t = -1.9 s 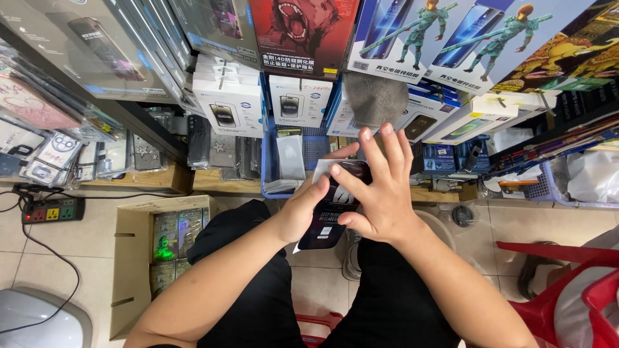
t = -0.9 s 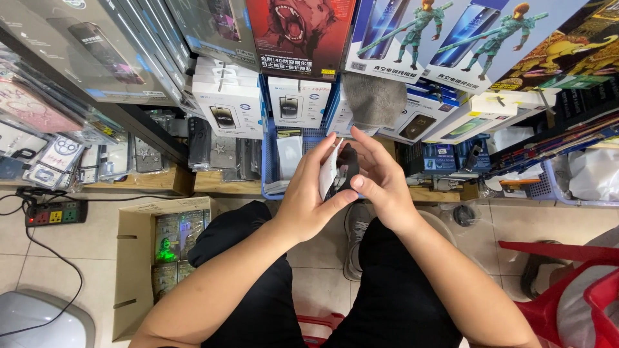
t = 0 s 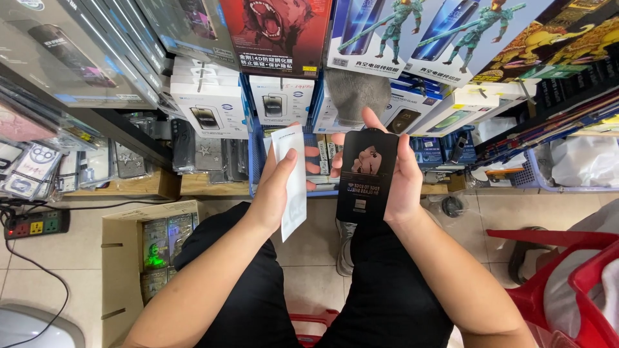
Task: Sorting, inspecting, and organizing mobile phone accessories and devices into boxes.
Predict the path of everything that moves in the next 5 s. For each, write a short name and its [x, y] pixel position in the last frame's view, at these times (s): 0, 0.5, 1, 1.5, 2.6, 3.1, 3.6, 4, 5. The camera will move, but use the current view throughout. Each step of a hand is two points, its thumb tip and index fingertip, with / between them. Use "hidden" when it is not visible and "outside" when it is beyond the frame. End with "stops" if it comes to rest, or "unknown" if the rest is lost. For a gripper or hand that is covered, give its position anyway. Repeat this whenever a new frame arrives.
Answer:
black screen protector: [367, 177] [365, 175] [365, 173] [367, 172] [370, 178] [378, 164] [374, 149] [371, 150] hidden
white paper sleeve: [293, 182] [292, 182] [293, 182] [294, 182] [314, 186] [305, 200] [310, 175] [312, 179] [311, 199]
left hand: [293, 149]/[299, 133] [288, 148]/[299, 135] [284, 146]/[304, 139] [283, 143]/[309, 141] [319, 164]/[317, 149] [316, 166]/[318, 163] [319, 169]/[325, 164] [321, 169]/[331, 165] [320, 163]/[322, 167]
right hand: [407, 137]/[365, 109] [405, 138]/[365, 111] [403, 132]/[363, 109] [406, 131]/[367, 107] [409, 143]/[370, 113] [433, 137]/[406, 104] [432, 129]/[415, 111] [426, 127]/[416, 113] [326, 178]/[322, 156]

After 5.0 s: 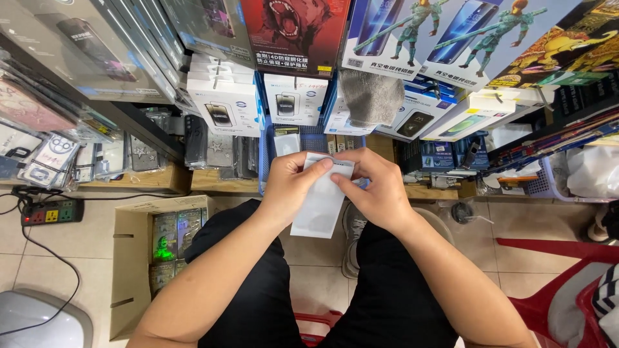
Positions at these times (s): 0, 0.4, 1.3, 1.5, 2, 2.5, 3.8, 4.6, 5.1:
white paper sleeve: [321, 196] [316, 193] [309, 173] [315, 165] [335, 197] [323, 219] [304, 159] [274, 127] hidden
left hand: [332, 161]/[333, 166] [340, 169]/[337, 160] [286, 120]/[297, 129] [297, 132]/[302, 145] [335, 166]/[321, 181] [331, 160]/[321, 179] [296, 146]/[286, 125] [264, 144]/[261, 134] unknown
right hand: [337, 177]/[334, 154] [348, 173]/[346, 155] [302, 210]/[303, 223] [308, 201]/[309, 218] [342, 166]/[338, 181] [356, 161]/[346, 178] [328, 167]/[326, 166] [301, 165]/[303, 161] [276, 166]/[297, 141]

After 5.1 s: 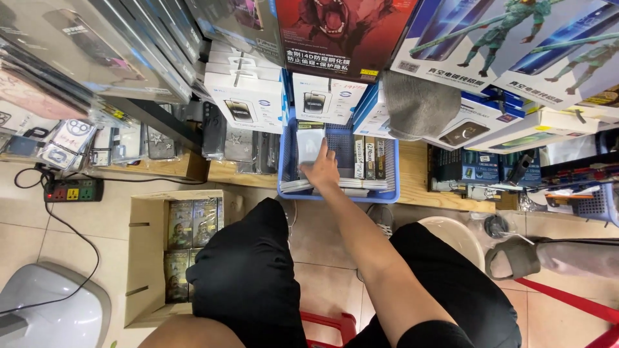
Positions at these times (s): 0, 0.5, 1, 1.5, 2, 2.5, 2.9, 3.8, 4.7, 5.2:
stack of white sleeves: [309, 149] [321, 142] [321, 162] [334, 267] [347, 269] [435, 241] [406, 236] [386, 246] [388, 248] [392, 237]
right hand: [301, 166]/[326, 140] [306, 161]/[336, 138] [308, 181]/[331, 150] [306, 260]/[323, 211] [333, 249]/[326, 216] [376, 237]/[366, 240] [379, 227]/[359, 234] [384, 224]/[359, 229] [395, 219]/[372, 219] [402, 215]/[378, 213]

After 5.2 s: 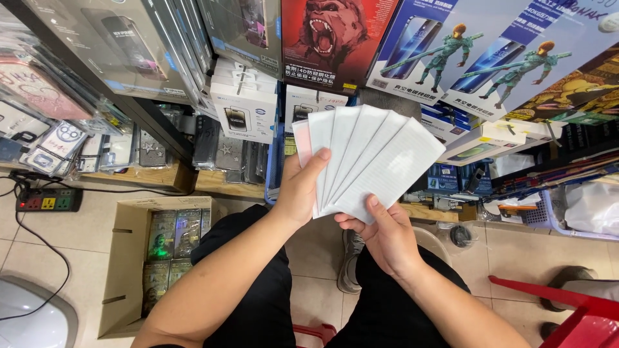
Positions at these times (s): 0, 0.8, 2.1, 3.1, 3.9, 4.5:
stack of white sleeves: [362, 161] [366, 152] [294, 302] [430, 229] [425, 245] [366, 270]
black and gold screen protector box: [289, 145] [289, 145] [289, 145] [308, 152] [314, 186] [306, 198]
left hand: [339, 145]/[340, 159] [314, 137]/[319, 115] [301, 316]/[291, 296] [314, 170]/[299, 138] [330, 203]/[326, 173] [284, 194]/[303, 186]
right hand: [373, 193]/[354, 194] [373, 185]/[357, 186] [276, 318]/[284, 294] [413, 224]/[425, 221] [405, 240]/[411, 240] [356, 268]/[352, 262]

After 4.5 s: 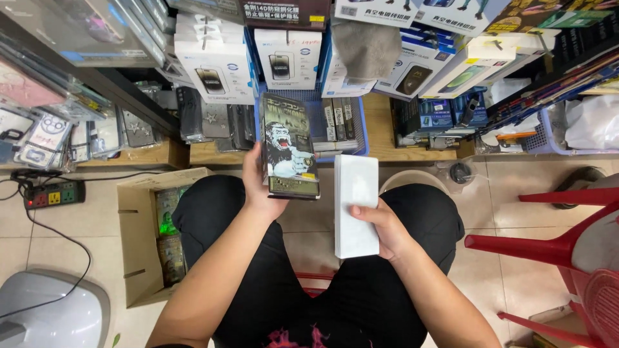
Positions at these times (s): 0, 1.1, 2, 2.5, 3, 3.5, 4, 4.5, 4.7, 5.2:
stack of white sleeves: [357, 206] [319, 249] [338, 216] [340, 216] [343, 232] [343, 205] [330, 192] [337, 206] hidden hidden
black and gold screen protector box: [289, 145] [282, 152] [289, 141] [284, 130] [326, 154] [307, 152] [288, 149] [306, 161] [311, 161] [309, 168]
left hand: [266, 143]/[286, 135] [291, 144]/[267, 150] [288, 152]/[269, 122] [298, 152]/[247, 115] [336, 188]/[304, 135] [326, 173]/[283, 139] [310, 167]/[258, 139] [325, 182]/[279, 143] [332, 189]/[287, 145] [324, 182]/[284, 149]
right hand: [346, 204]/[344, 201] [313, 248]/[310, 234] [314, 223]/[321, 223] [327, 224]/[336, 230] [322, 227]/[325, 226] [352, 191]/[358, 179] [336, 198]/[332, 195] [335, 207]/[336, 208] [338, 206]/[344, 209] [341, 196]/[345, 204]

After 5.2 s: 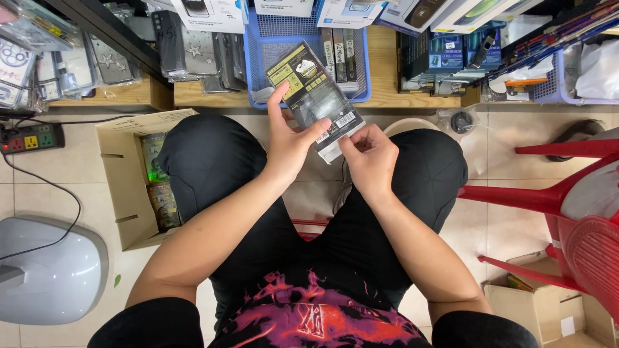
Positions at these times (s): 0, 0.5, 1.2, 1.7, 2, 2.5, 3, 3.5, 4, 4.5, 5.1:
black and gold screen protector box: [311, 97] [309, 102] [293, 94] [290, 90] [295, 90] [306, 88] [275, 32] [273, 10] [253, 34] [241, 32] [270, 55]
gray cleaning cloth: outside outside outside outside outside outside outside outside [337, 5] [337, 28] [365, 19]
left hand: [328, 114]/[282, 77] [323, 109]/[281, 86] [308, 109]/[259, 83] [301, 102]/[247, 72] [302, 103]/[244, 70] [307, 101]/[291, 83] [271, 32]/[271, 29] [284, 28]/[274, 18] [289, 72]/[275, 52] [276, 72]/[265, 55] [304, 89]/[289, 75]
right hand: [344, 134]/[348, 142] [325, 146]/[371, 100] [328, 144]/[332, 132] [331, 144]/[327, 140] [330, 145]/[325, 141] [320, 133]/[347, 90] outside [328, 50]/[351, 38] [331, 64]/[327, 17] [341, 80]/[329, 50] [339, 74]/[332, 92]

